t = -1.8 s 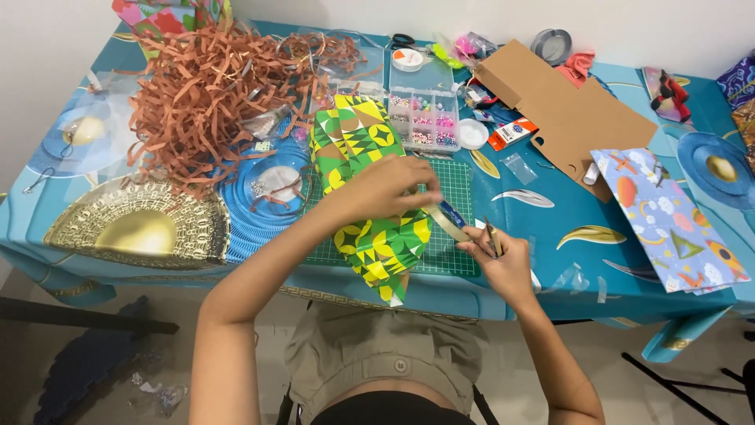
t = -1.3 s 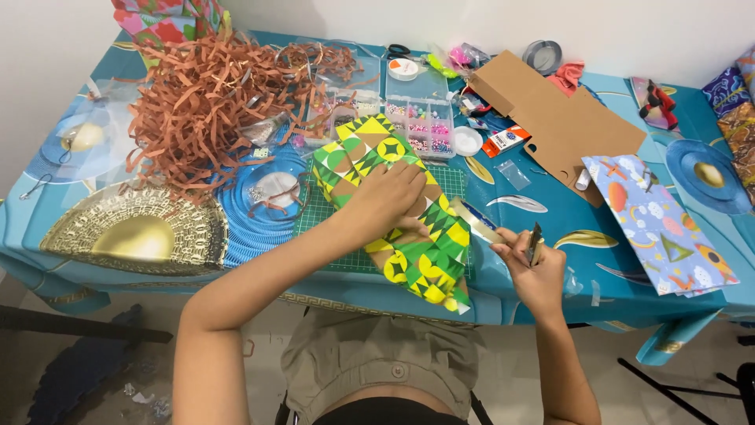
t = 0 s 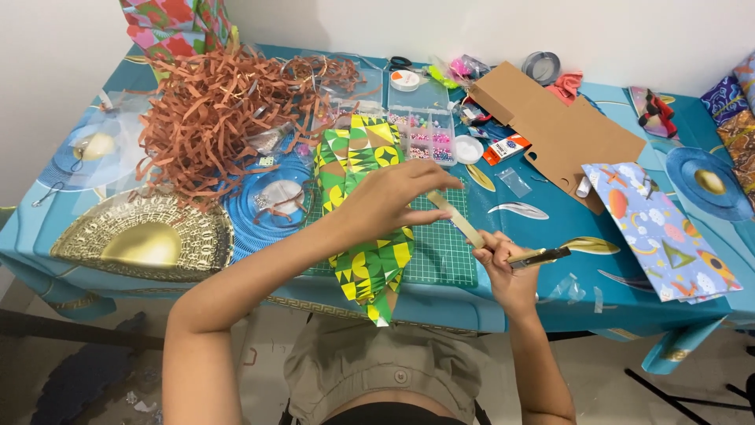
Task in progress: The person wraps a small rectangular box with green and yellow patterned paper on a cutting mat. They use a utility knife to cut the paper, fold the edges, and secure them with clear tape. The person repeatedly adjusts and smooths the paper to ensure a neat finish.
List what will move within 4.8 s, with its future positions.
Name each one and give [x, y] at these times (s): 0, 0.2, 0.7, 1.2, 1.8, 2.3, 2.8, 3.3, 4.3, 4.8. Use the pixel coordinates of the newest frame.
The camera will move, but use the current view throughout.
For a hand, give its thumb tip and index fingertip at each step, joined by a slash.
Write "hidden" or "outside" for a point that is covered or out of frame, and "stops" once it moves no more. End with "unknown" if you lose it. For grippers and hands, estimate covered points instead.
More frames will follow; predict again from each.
roll of clear tape: [457, 218] [459, 222] [455, 231] [448, 238] [466, 226] [465, 227] [461, 231] [440, 230] [421, 220] [429, 194]
cream utility knife: [539, 256] [539, 256] [527, 265] [515, 273] [537, 271] [542, 280] [538, 271] [512, 265] [503, 219] [505, 205]
left hand: [449, 218]/[453, 189] [443, 217]/[445, 207] [436, 224]/[436, 215] [426, 227]/[436, 218] [470, 237]/[429, 238] [463, 216]/[465, 241] [450, 205]/[443, 205] [465, 208]/[470, 179] [454, 191]/[457, 172] [449, 196]/[451, 176]
right hand: [465, 246]/[499, 275] [464, 245]/[498, 274] [462, 251]/[496, 278] [458, 256]/[489, 281] [475, 252]/[506, 281] [475, 255]/[505, 284] [471, 251]/[504, 282] [465, 277]/[488, 285] [500, 227]/[520, 209] [495, 211]/[523, 198]

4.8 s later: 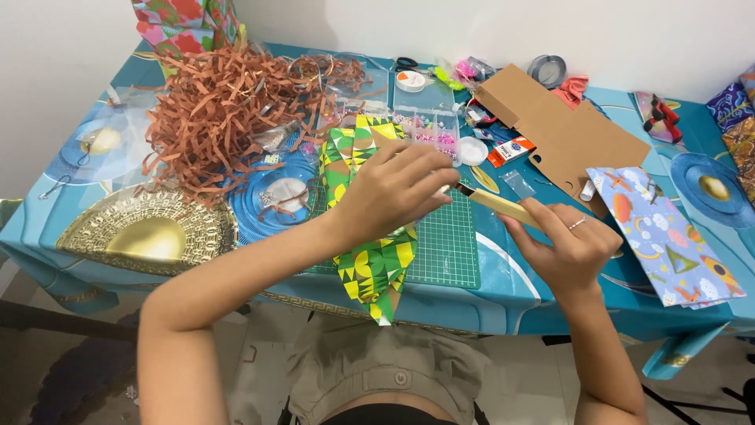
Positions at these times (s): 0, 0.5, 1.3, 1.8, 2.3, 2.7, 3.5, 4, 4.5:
roll of clear tape: [432, 196] [419, 220] [432, 232] [437, 208] [470, 201] [511, 231] [524, 224] stops
cream utility knife: [507, 208] [493, 212] [655, 197] [513, 225] [544, 243] [542, 244] [508, 243] [478, 241] [478, 241]
left hand: [452, 198]/[454, 178] [447, 205]/[448, 197] [457, 227]/[457, 199] [459, 239]/[447, 185] [484, 188]/[485, 170] [504, 206]/[502, 211] [458, 220]/[452, 226] [431, 266]/[418, 271] [412, 269]/[399, 273]
right hand: [498, 214]/[525, 202] [494, 209]/[508, 207] [626, 206]/[667, 197] [510, 229]/[517, 223] [538, 245]/[549, 237] [536, 247]/[544, 241] [512, 243]/[503, 243] [433, 268]/[441, 256] [419, 270]/[422, 267]

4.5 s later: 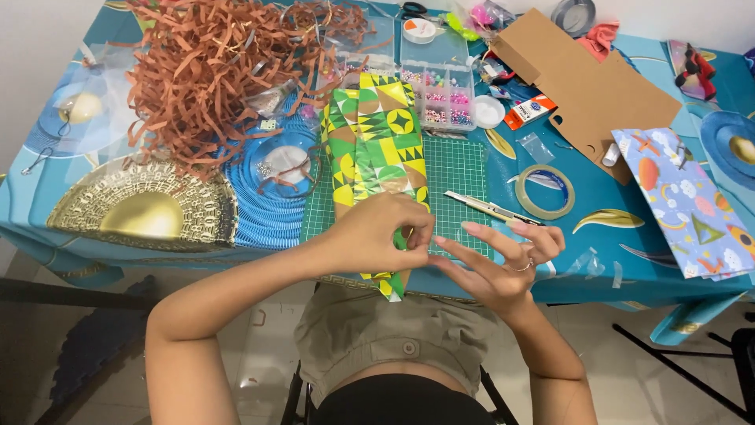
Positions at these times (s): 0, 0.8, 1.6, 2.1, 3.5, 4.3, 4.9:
box wrapped in green and yellow patterned paper: [375, 172] [376, 169] [373, 165] [378, 164] [378, 153] stops
left hand: [430, 250]/[416, 254] [371, 314]/[395, 252] [366, 237]/[391, 233] [386, 240]/[380, 224] [388, 215]/[381, 198] [389, 205]/[379, 197] [388, 206]/[373, 198]
right hand: [436, 248]/[440, 246] [445, 265]/[451, 266] [402, 259]/[410, 261] [403, 238]/[404, 239] [424, 238]/[426, 238] [381, 195]/[389, 194] [379, 199]/[388, 193]

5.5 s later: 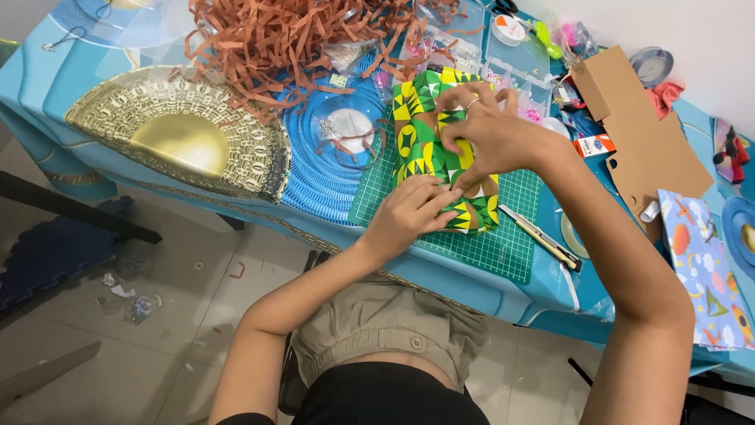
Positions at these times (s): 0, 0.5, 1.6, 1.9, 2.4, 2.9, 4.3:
box wrapped in green and yellow patterned paper: [445, 150] [448, 151] [458, 158] [462, 161] [459, 161] [496, 170] [511, 220]
left hand: [458, 211]/[453, 192] [459, 209]/[448, 202] [456, 216]/[453, 192] [462, 234]/[452, 188] [434, 176]/[409, 141] [446, 219]/[429, 192] [487, 257]/[508, 145]
right hand: [451, 196]/[464, 162] [450, 201]/[453, 135] [497, 216]/[480, 188] [505, 224]/[506, 177] [499, 204]/[495, 172] [482, 243]/[531, 204] [545, 247]/[572, 192]

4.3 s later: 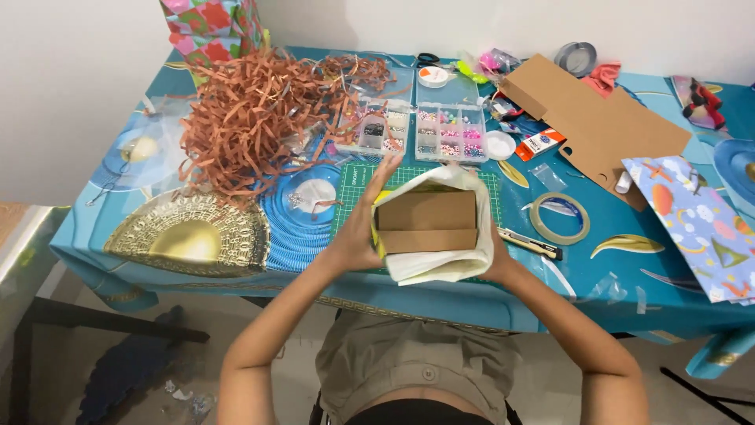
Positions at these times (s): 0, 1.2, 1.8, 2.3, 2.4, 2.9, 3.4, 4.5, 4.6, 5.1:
box wrapped in green and yellow patterned paper: [432, 223] [438, 197] [436, 201] [452, 246] [454, 230] [442, 225] [441, 217] [410, 249] [408, 255] [407, 259]
left hand: [423, 261]/[393, 166] [414, 203]/[407, 166] [413, 225]/[373, 161] [428, 297]/[394, 210] [416, 271]/[369, 192] [403, 227]/[395, 174] [419, 209]/[416, 156] [394, 278]/[367, 258] [386, 289]/[368, 267] [388, 299]/[393, 294]
right hand: [475, 238]/[484, 186] [453, 202]/[458, 173] [486, 221]/[505, 180] [482, 167]/[420, 165] [482, 170]/[429, 157] [466, 192]/[459, 142] [438, 180]/[443, 131] [434, 297]/[479, 237] [445, 286]/[453, 266] [437, 304]/[420, 308]

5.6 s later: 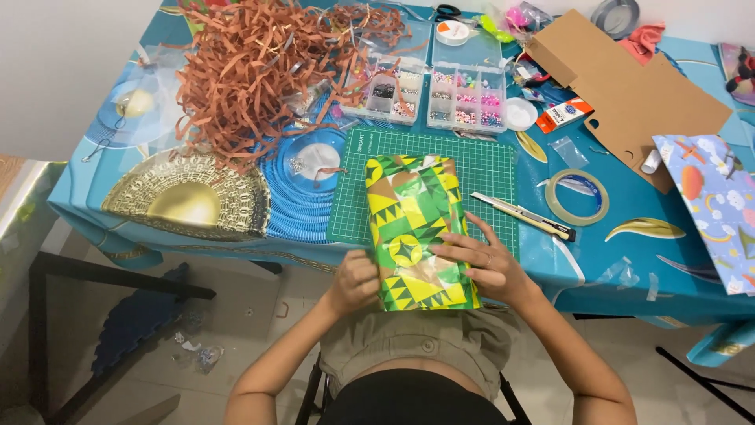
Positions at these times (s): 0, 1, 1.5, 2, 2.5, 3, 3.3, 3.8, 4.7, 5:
box wrapped in green and yellow patterned paper: [419, 230] [418, 219] [418, 208] [419, 205] [419, 204] [418, 200] [419, 188] [419, 190] [417, 196] [416, 198]
left hand: [386, 286]/[379, 281] [386, 266]/[381, 275] [383, 266]/[381, 266] [390, 252]/[390, 253] [388, 246]/[393, 253] [388, 250]/[397, 252] [404, 247]/[415, 240] [405, 243]/[409, 238] [402, 265]/[392, 256] [402, 267]/[396, 258]
right hand: [443, 274]/[454, 274] [468, 281]/[473, 286] [449, 263]/[440, 278] [455, 262]/[462, 263] [464, 267]/[459, 268] [454, 260]/[464, 246] [447, 240]/[437, 209] [444, 245]/[444, 222] [447, 261]/[446, 259] [442, 257]/[444, 255]

